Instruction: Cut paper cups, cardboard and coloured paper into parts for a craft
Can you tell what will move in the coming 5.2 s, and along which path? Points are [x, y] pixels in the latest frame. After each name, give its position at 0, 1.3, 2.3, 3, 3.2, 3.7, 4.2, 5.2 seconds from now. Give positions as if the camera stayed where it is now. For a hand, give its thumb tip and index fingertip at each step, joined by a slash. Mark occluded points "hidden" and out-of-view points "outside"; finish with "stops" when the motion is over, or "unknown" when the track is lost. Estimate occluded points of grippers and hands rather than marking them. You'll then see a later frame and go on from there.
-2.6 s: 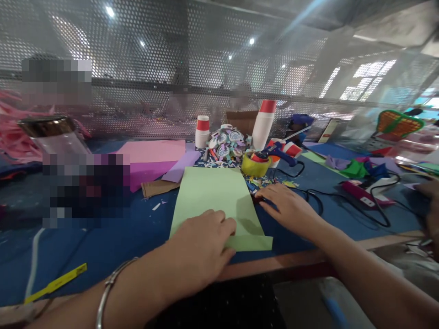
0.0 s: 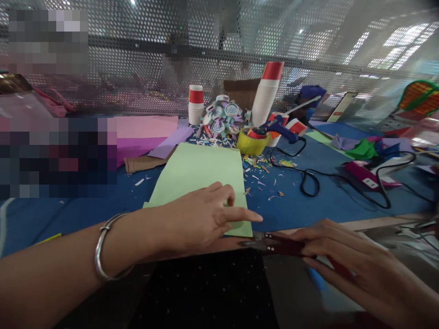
light green paper sheet: [202, 178] [194, 179] [195, 182] [198, 176] [197, 176] [193, 176] stops
dark red scissors: [281, 244] [239, 244] [240, 244] [224, 244] [218, 244] [200, 239] [192, 241] [177, 241]
left hand: [242, 234]/[260, 220] [238, 236]/[251, 225] [238, 246]/[251, 225] [217, 222]/[238, 206] [217, 223]/[238, 206] stops
right hand: [308, 259]/[294, 254] [270, 256]/[254, 263] [259, 256]/[246, 259] [257, 254]/[244, 260] [250, 251]/[237, 262] [234, 247]/[224, 260] [230, 248]/[220, 265] [213, 251]/[202, 263]

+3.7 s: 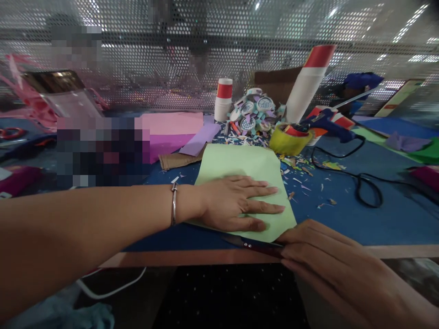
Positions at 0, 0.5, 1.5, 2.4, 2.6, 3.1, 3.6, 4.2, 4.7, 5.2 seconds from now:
light green paper sheet: [241, 174] [241, 176] [241, 176] [241, 176] [241, 176] [241, 176] [241, 176] [241, 176] [241, 176] [246, 183]
dark red scissors: [261, 247] [252, 247] [238, 245] [238, 246] [237, 246] [223, 241] [207, 237] [224, 249] [314, 198] [311, 193]
left hand: [267, 231]/[284, 211] [265, 233]/[284, 212] [265, 230]/[285, 212] [246, 231]/[271, 211] [247, 229]/[270, 211] [245, 229]/[269, 210] [245, 226]/[269, 210] [245, 232]/[269, 210] [224, 144]/[214, 129] [218, 143]/[214, 123]
right hand: [301, 261]/[284, 273] [297, 261]/[279, 277] [277, 263]/[257, 272] [281, 263]/[256, 270] [277, 259]/[253, 268] [262, 250]/[245, 266] [240, 248]/[219, 258] [269, 263]/[245, 263] [341, 219]/[334, 215] [296, 236]/[289, 225]

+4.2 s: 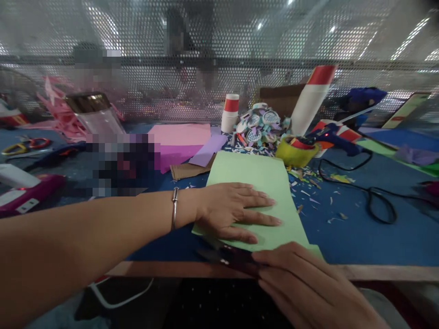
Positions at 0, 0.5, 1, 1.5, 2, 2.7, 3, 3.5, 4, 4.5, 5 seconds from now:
light green paper sheet: [252, 187] [252, 187] [256, 195] [224, 126] [186, 125] [187, 134] stops
light green paper strip: hidden [248, 248] [245, 246] [257, 216] [254, 215] [257, 214] [260, 215] [222, 178] [226, 181] [239, 165] [242, 162]
dark red scissors: [237, 260] [326, 211] [322, 206] [322, 206] [322, 206] [322, 206] [322, 206] [322, 206] hidden hidden hidden
left hand: [257, 244]/[280, 222] [235, 156]/[224, 141] [228, 155]/[224, 136] [188, 121]/[191, 118] [184, 120]/[173, 114] [230, 204]/[236, 169] [231, 195]/[242, 179] [221, 141]/[215, 130] [215, 142]/[210, 137] [235, 142]/[249, 146] [255, 157]/[254, 152]
right hand: [283, 276]/[259, 276] [355, 235]/[348, 230] [309, 250]/[301, 238] [297, 231]/[293, 230] [298, 232]/[293, 229] [296, 231]/[291, 231] [295, 230]/[288, 231] [278, 190]/[267, 187] [243, 182]/[227, 180] [253, 174]/[256, 182] [251, 168]/[263, 180]

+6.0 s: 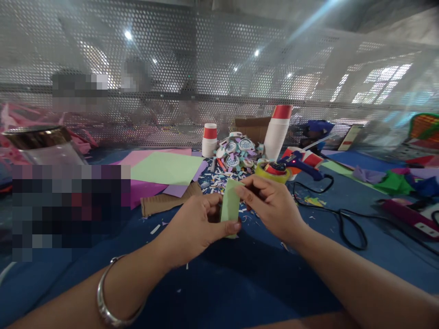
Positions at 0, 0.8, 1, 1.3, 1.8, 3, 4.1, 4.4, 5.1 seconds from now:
light green paper strip: [230, 205] [232, 214] [234, 221] [227, 210] [220, 190] [225, 195] [225, 201] [226, 198] [229, 201]
left hand: [248, 227]/[243, 211] [252, 244]/[246, 238] [241, 217]/[235, 218] [233, 201]/[225, 205] [225, 195]/[221, 195] [223, 192]/[225, 198] [231, 201]/[228, 204] [236, 209]/[228, 214] [238, 215]/[237, 224]
right hand: [236, 189]/[237, 196] [236, 192]/[237, 201] [236, 192]/[239, 201] [239, 190]/[237, 188] [233, 205]/[227, 206] [229, 203]/[234, 211] [233, 194]/[233, 200] [236, 191]/[238, 199] [232, 197]/[234, 203]

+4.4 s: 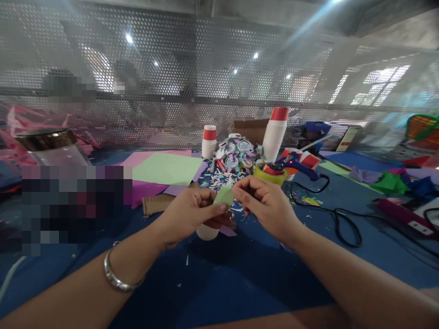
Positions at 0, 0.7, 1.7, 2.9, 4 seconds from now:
left hand: [233, 207]/[226, 212] [235, 212]/[234, 220] [223, 192]/[223, 210] [228, 198]/[228, 196] [233, 209]/[225, 198]
right hand: [234, 189]/[235, 197] [229, 195]/[231, 201] [233, 197]/[232, 201] [229, 200]/[231, 199] [226, 202]/[231, 206]

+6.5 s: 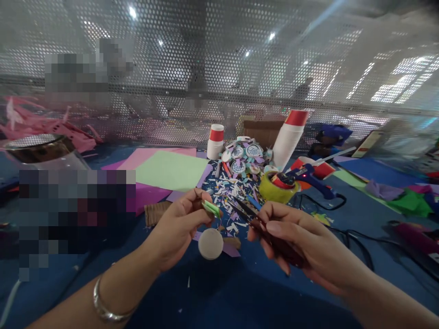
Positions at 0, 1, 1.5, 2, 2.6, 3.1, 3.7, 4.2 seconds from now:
light green paper strip: [211, 208] [227, 221] [230, 225] [232, 229] [232, 233] [232, 231] [245, 233] [226, 213]
dark red scissors: [269, 235] [253, 229] [250, 232] [249, 234] [246, 234] [255, 237] [267, 235] [256, 225]
left hand: [215, 215]/[210, 204] [226, 223]/[219, 203] [228, 228]/[223, 209] [227, 230]/[225, 213] [225, 235]/[227, 216] [236, 237]/[225, 211] [245, 236]/[237, 226] [221, 216]/[226, 214]
right hand: [261, 223]/[266, 231] [252, 226]/[247, 226] [252, 227]/[253, 247] [251, 228]/[255, 249] [246, 230]/[254, 249] [249, 248]/[250, 235] [251, 238]/[266, 248] [258, 231]/[254, 244]

